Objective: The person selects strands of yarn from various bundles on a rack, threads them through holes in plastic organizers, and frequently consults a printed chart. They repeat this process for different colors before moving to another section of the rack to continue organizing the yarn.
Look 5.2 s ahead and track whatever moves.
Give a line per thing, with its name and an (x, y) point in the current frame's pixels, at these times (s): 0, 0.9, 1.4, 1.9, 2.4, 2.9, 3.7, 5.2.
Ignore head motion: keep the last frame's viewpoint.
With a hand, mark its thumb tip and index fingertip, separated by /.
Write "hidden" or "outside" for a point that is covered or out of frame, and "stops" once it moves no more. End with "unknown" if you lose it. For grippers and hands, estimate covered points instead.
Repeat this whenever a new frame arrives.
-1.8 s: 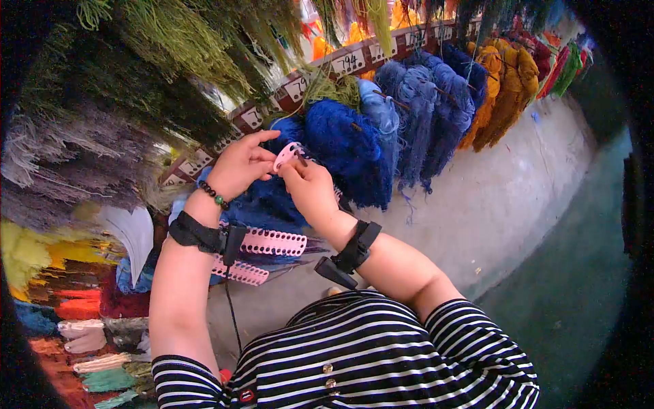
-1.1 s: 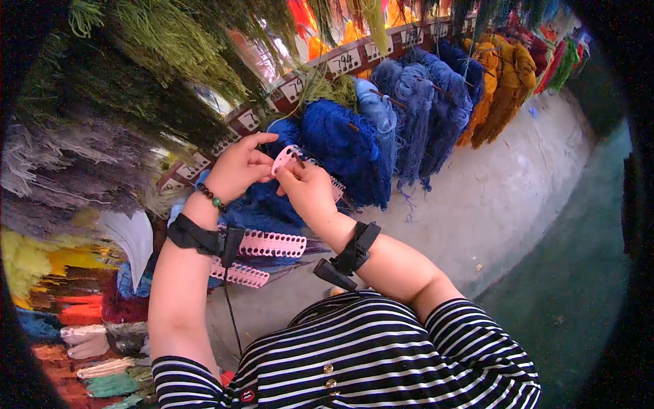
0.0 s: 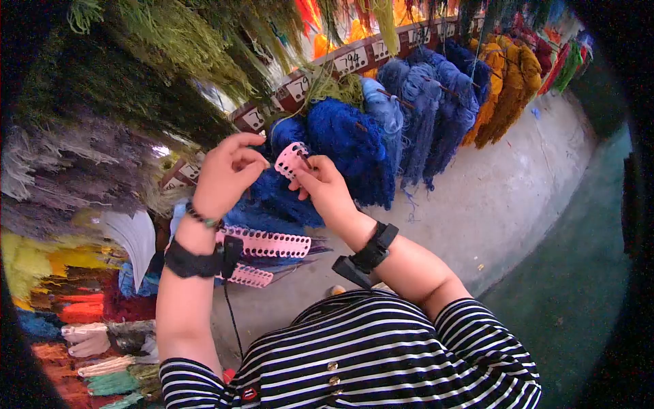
pink plastic thread organizer: (299, 165) (313, 180) (315, 181) (311, 181) (306, 177) stops
light blue yarn strand: (272, 166) (292, 196) (212, 237) hidden hidden hidden hidden hidden
printed paper color chart: (133, 239) (133, 239) (133, 239) (133, 239) (133, 239) (132, 236) (127, 246) (132, 256)
left hand: (259, 165)/(260, 142) (277, 199)/(280, 175) (165, 302)/(171, 286) (229, 331)/(229, 332) (126, 290)/(137, 278) (138, 284)/(140, 275) (137, 287)/(137, 278) (133, 284)/(128, 270)
right hand: (296, 172)/(300, 166) (320, 181)/(324, 168) (313, 158)/(316, 158) (312, 153)/(316, 144) (341, 185)/(348, 167) (175, 232)/(169, 221) (145, 269)/(138, 262) (151, 277)/(142, 272)

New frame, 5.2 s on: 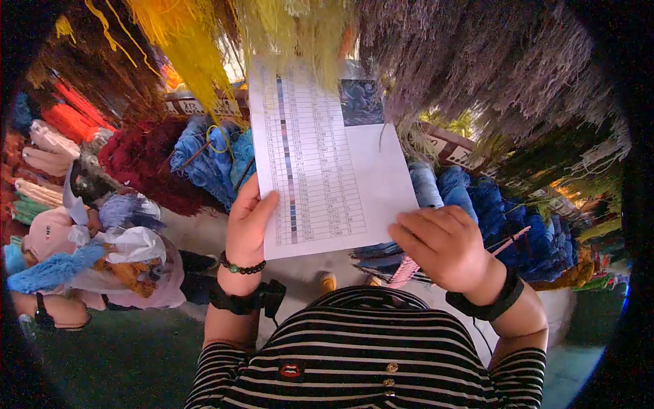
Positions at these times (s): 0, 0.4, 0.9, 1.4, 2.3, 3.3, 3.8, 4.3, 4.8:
printed paper color chart: (327, 160) (330, 158) (332, 161) (333, 164) (368, 201) (352, 213) (356, 212) (358, 214) (361, 218)
left hand: (277, 195)/(279, 164) (281, 195)/(282, 166) (283, 195)/(283, 166) (284, 197)/(282, 167) (250, 230)/(245, 202) (294, 268)/(298, 247) (297, 261)/(300, 241) stops
right hand: (414, 251)/(400, 230) (418, 253)/(404, 232) (422, 253)/(409, 233) (426, 245)/(417, 224) (432, 281)/(439, 270) (436, 291)/(430, 283) (439, 290)/(433, 283) stops

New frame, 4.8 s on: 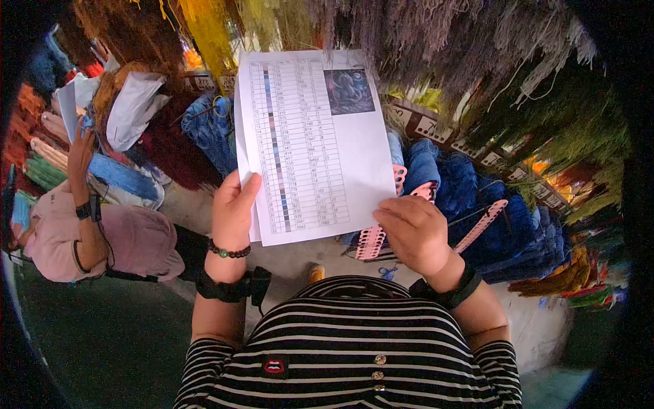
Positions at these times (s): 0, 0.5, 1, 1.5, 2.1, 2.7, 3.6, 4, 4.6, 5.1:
printed paper color chart: (313, 147) (311, 148) (302, 154) (304, 153) (304, 153) (302, 153) outside (94, 23) (378, 225) (306, 164)
left hand: (254, 175)/(263, 168) (244, 173)/(261, 172) (243, 180)/(256, 176) (245, 178)/(257, 174) (244, 179)/(257, 175) (245, 178)/(258, 174) (220, 190)/(218, 168) (307, 271)/(306, 246) (250, 220)/(264, 174) (185, 149)/(198, 133)
right hand: (393, 225)/(382, 213) (423, 176)/(419, 164) (446, 155)/(432, 130) (434, 170)/(421, 146) (429, 171)/(422, 151) (431, 177)/(419, 160) unknown

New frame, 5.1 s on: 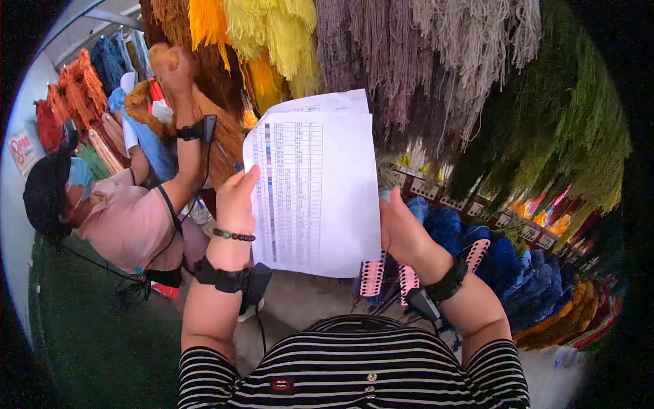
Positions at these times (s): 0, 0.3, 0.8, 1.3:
printed paper color chart: (315, 186) (315, 192) (307, 182) (299, 182)
left hand: (255, 168)/(261, 164) (263, 175)/(272, 171) (266, 164)/(272, 156) (272, 163)/(278, 150)
right hand: (380, 194)/(351, 199) (356, 214)/(356, 206) (350, 217)/(357, 190) (335, 197)/(333, 184)

